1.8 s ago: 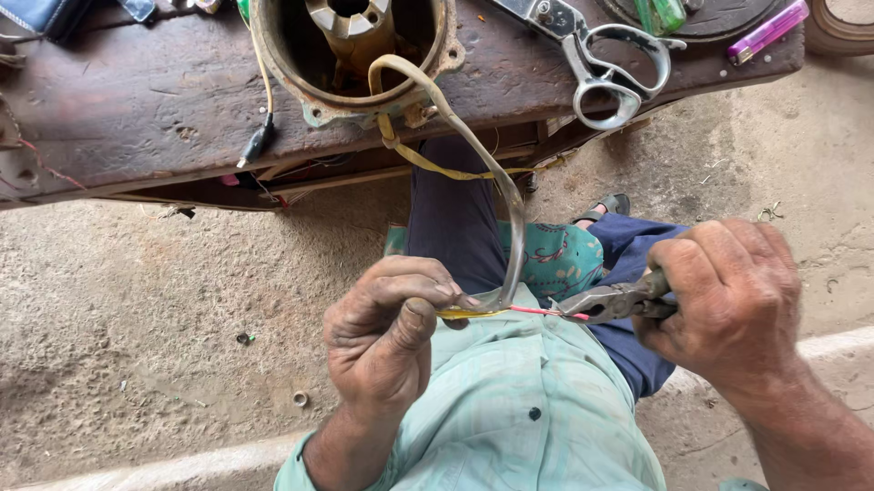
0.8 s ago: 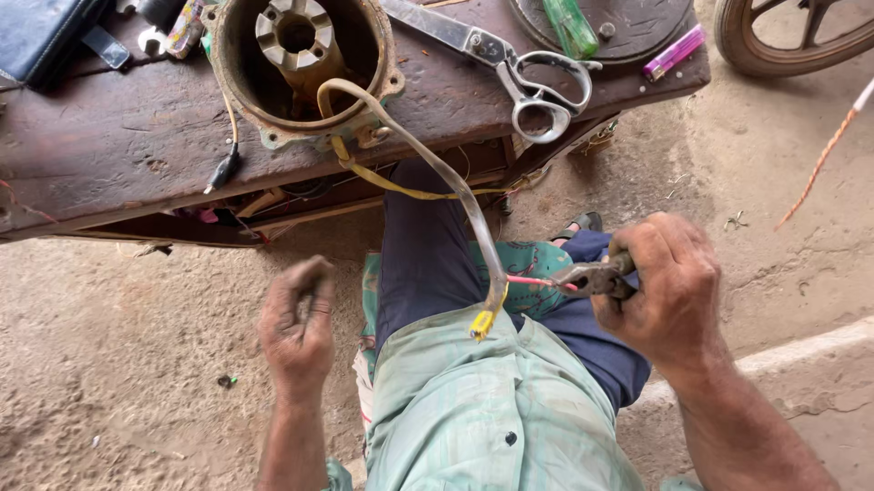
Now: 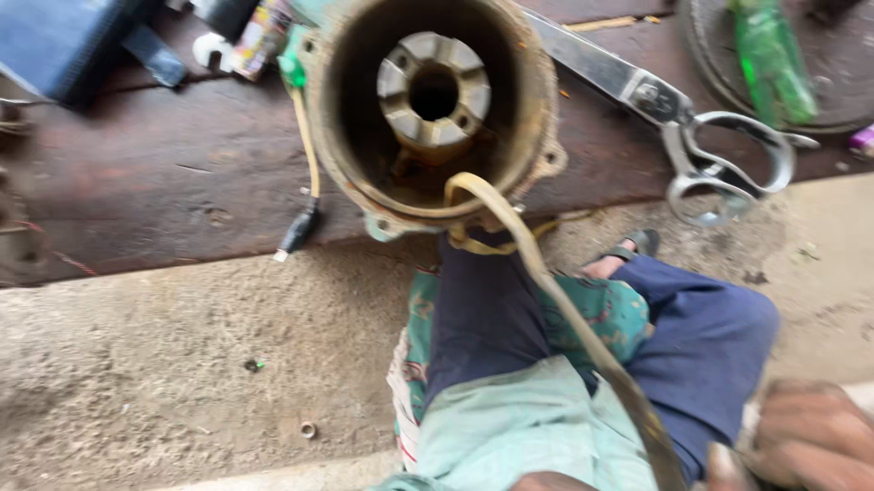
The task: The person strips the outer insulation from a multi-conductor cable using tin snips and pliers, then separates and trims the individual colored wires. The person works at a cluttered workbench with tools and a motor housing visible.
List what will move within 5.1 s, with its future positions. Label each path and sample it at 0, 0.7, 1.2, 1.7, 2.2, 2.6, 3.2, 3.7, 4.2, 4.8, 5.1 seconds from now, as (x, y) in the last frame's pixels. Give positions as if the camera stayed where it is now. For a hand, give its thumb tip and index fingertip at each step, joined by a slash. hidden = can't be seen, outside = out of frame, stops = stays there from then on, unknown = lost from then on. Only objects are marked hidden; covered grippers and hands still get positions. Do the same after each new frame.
metal pliers with dark handles: (735, 451) (744, 478) (728, 479) (712, 479) (639, 313) (647, 319) (656, 326) (670, 353) (639, 333) (601, 327) (564, 330)
grey cable with colored wires: (580, 327) (582, 339) (582, 373) (615, 374) (640, 354) (669, 366) (694, 292) (487, 266) (470, 219) (501, 218) (510, 228)
left hand: outside (755, 490)/(755, 467) (729, 490)/(732, 465) (725, 471)/(728, 396) (656, 322)/(657, 299) (651, 294)/(645, 286) (613, 333)/(599, 278) (399, 302)/(413, 285) (437, 297)/(440, 287) (385, 289)/(437, 286) (447, 330)/(458, 307)
right hand: (696, 433)/(737, 440) (644, 387)/(668, 387) (689, 344)/(714, 339) (571, 204)/(587, 187) (561, 261)/(575, 239) (550, 272)/(565, 246) (624, 318)/(643, 285) (647, 341)/(681, 337) (625, 344)/(662, 307) (591, 347)/(600, 322) (565, 352)/(576, 324)

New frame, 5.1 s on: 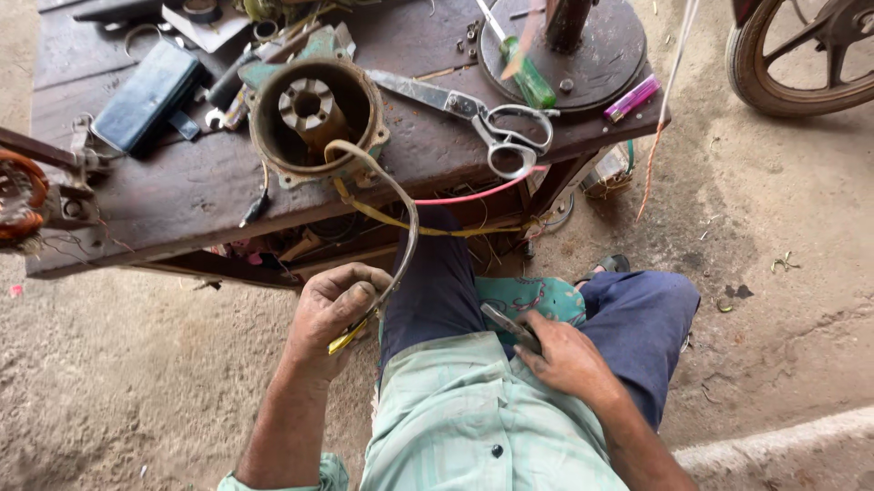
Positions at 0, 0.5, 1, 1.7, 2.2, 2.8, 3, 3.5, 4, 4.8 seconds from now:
metal pliers with dark handles: (513, 329) (528, 333) (489, 319) (492, 301) (548, 347) (546, 339) (545, 344) (566, 360) (553, 218) (512, 290)
grey cable with colored wires: (412, 214) (427, 231) (423, 225) (409, 221) (426, 198) (420, 192) (423, 191) (419, 223) (414, 220) (408, 218)
left hand: (367, 286)/(388, 283) (446, 307)/(455, 314) (441, 302)/(464, 299) (465, 352)/(468, 337) (486, 319)/(491, 312) (490, 308)/(484, 300) (491, 306)/(490, 297) (453, 295)/(448, 281) (395, 285)/(389, 276) (472, 345)/(477, 338)
right hand: (517, 347)/(525, 323) (512, 369)/(514, 354) (474, 374)/(466, 351) (482, 350)/(465, 326) (534, 351)/(560, 343) (535, 357)/(564, 345) (533, 365)/(561, 353) (557, 393)/(583, 381) (534, 271)/(537, 262) (490, 335)/(487, 318)

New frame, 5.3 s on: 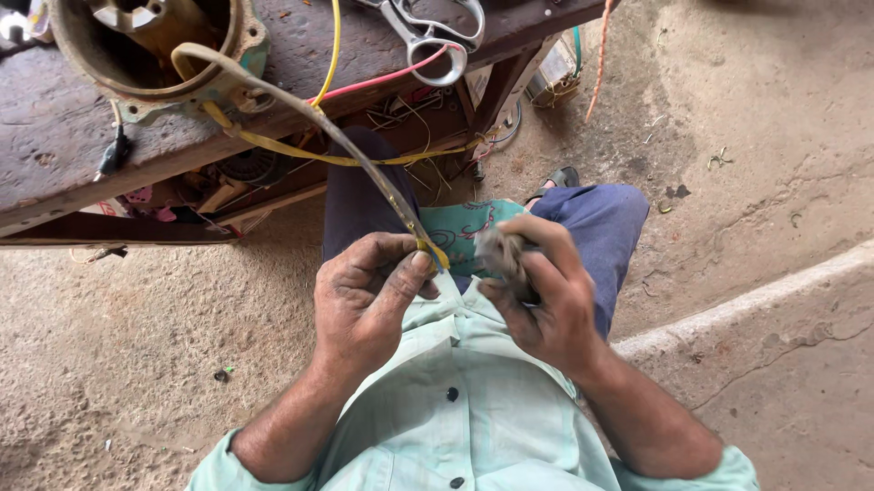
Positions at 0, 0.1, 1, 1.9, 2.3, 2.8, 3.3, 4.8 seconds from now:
metal pliers with dark handles: (505, 259) (505, 277) (493, 261) (477, 282) (485, 322) (472, 342) (467, 326) outside
grey cable with colored wires: (332, 128) (330, 123) (318, 124) (312, 180) (321, 156) (305, 169) (323, 170) (232, 140)
left hand: (423, 264)/(428, 257) (429, 256)/(433, 247) (437, 248)/(438, 238) (276, 184)/(246, 176) (317, 220)/(248, 175) (270, 233)/(248, 218) (328, 190)/(340, 166) (247, 175)/(267, 157)
right hand: (479, 287)/(500, 266) (493, 288)/(518, 268) (480, 291)/(504, 272) (494, 334)/(504, 314) (501, 361)/(515, 336) (498, 377)/(519, 343) (494, 357)/(510, 327) outside

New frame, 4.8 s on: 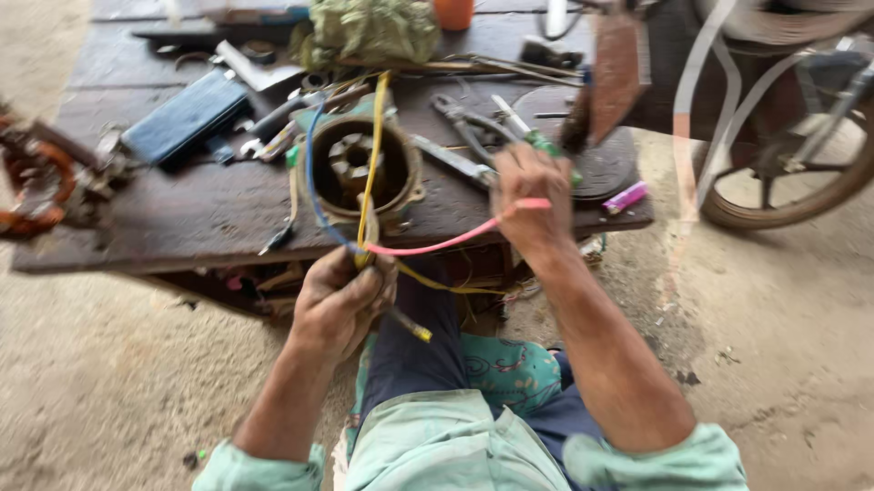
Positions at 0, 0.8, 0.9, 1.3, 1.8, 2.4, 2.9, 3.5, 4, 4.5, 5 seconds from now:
large steel scissors: (471, 170) (504, 205) (512, 218) (483, 314) (463, 301) (451, 306) (442, 311) (438, 352) (430, 355) (465, 388) (539, 346)
grey cable with colored wires: (363, 250) (374, 252) (369, 245) (367, 202) (352, 213) (403, 233) (406, 237) (403, 267) (394, 286) (415, 241) (415, 241)
left hand: (365, 276)/(380, 267) (381, 265)/(387, 256) (377, 260)/(374, 254) (360, 225)/(368, 212) (348, 232)/(333, 211) (395, 251)/(387, 239) (393, 255)/(390, 246) (384, 275)/(380, 270) (374, 291)/(372, 282) (251, 350)/(249, 354) (341, 316)/(337, 311)
right hand: (496, 170)/(499, 165) (522, 260)/(533, 234) (518, 271)/(534, 257) (495, 373)/(498, 353) (472, 364)/(490, 329) (473, 361)/(461, 356) (462, 368)/(449, 364) (446, 414)/(443, 410) (433, 422)/(442, 411) (454, 460)/(479, 429) (499, 390)/(515, 385)

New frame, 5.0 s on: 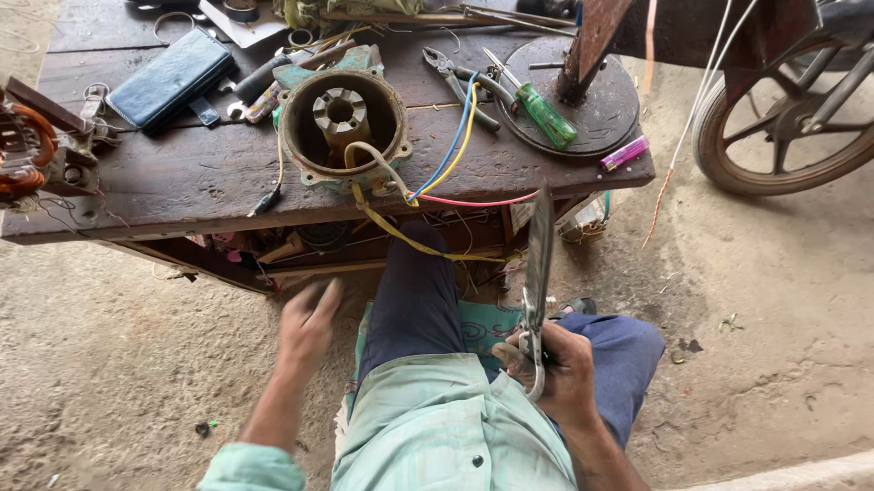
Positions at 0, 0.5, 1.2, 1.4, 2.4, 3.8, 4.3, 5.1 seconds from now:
large steel scissors: (534, 307) (552, 325) (485, 331) (485, 335) (465, 295) (486, 278) (491, 278) (509, 264)
grey cable with colored wires: (411, 199) (404, 241) (369, 241) (358, 246) (389, 235) (379, 245) (408, 211) (381, 257)
left hand: (338, 284)/(335, 280) (428, 240)/(425, 220) (377, 265)/(365, 244) (369, 261)/(359, 247) (390, 257)/(404, 245) (362, 260)/(389, 244) (362, 222)/(421, 221) (377, 274)/(403, 251)
right hand: (496, 352)/(512, 347) (516, 367)/(527, 347) (467, 396)/(484, 350) (465, 398)/(482, 349) (435, 336)/(482, 295) (454, 324)/(489, 316) (459, 325)/(498, 288) (481, 313)/(520, 274)

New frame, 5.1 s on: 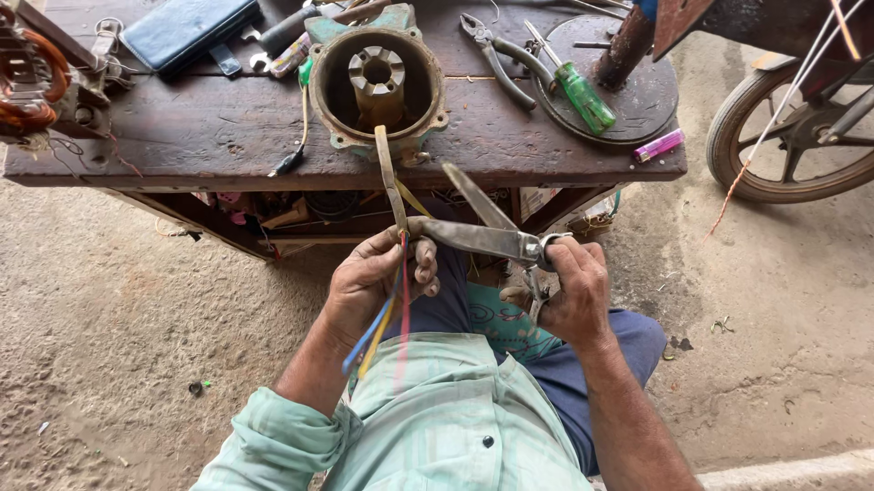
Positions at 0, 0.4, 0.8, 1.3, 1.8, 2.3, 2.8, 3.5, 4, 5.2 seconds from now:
large steel scissors: (527, 248) (502, 242) (548, 225) (558, 219) (560, 254) (506, 290) (486, 288) (475, 250) (469, 249) (521, 179)
grey cable with colored wires: (403, 229) (393, 224) (429, 212) (433, 209) (361, 222) (294, 192) (386, 224) (396, 217) (386, 219) (399, 221)
left hand: (395, 247)/(423, 225) (403, 254)/(408, 231) (434, 239)/(441, 219) (445, 249)/(453, 233) (366, 234)/(350, 204) (291, 212)/(285, 185) (368, 241)/(389, 226) (384, 248)/(400, 214) (376, 253)/(394, 239) (408, 276)/(418, 261)
right hand: (495, 295)/(536, 259) (500, 267)/(547, 243) (594, 251)/(611, 224) (631, 210)/(622, 211) (553, 282)/(569, 291) (490, 334)/(514, 328) (451, 328)/(493, 293) (453, 282)/(499, 259) (451, 276)/(498, 264) (500, 224)/(535, 224)

